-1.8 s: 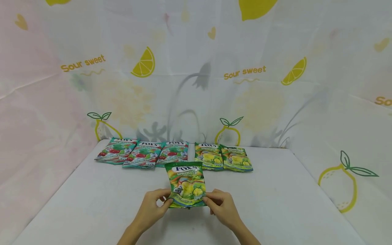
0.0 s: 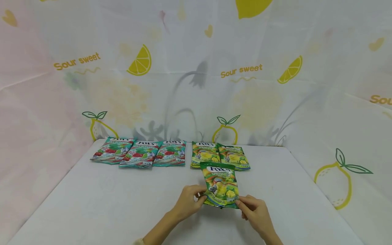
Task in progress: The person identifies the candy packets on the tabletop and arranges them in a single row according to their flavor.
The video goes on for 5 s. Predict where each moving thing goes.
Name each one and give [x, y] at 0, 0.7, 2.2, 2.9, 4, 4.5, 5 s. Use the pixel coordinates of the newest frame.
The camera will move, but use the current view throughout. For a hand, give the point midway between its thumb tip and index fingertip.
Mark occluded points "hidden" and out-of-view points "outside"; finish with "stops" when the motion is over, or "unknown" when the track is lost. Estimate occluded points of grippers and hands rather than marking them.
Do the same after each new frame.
green and yellow Fox's candy packet: [220, 185] [233, 184] [256, 177] [259, 166] [259, 161] [258, 158] hidden
left hand: [204, 197] [216, 196] [243, 187] [247, 176] [245, 173] [249, 177] unknown
right hand: [232, 202] [244, 200] [271, 193] [276, 179] [271, 171] [272, 168] unknown

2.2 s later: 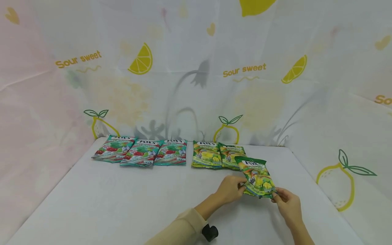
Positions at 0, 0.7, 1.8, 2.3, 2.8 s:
green and yellow Fox's candy packet: [257, 178] [261, 166] [260, 161] [260, 158] hidden
left hand: [244, 187] [248, 176] [246, 173] [250, 177] unknown
right hand: [272, 193] [277, 179] [273, 171] [273, 168] unknown

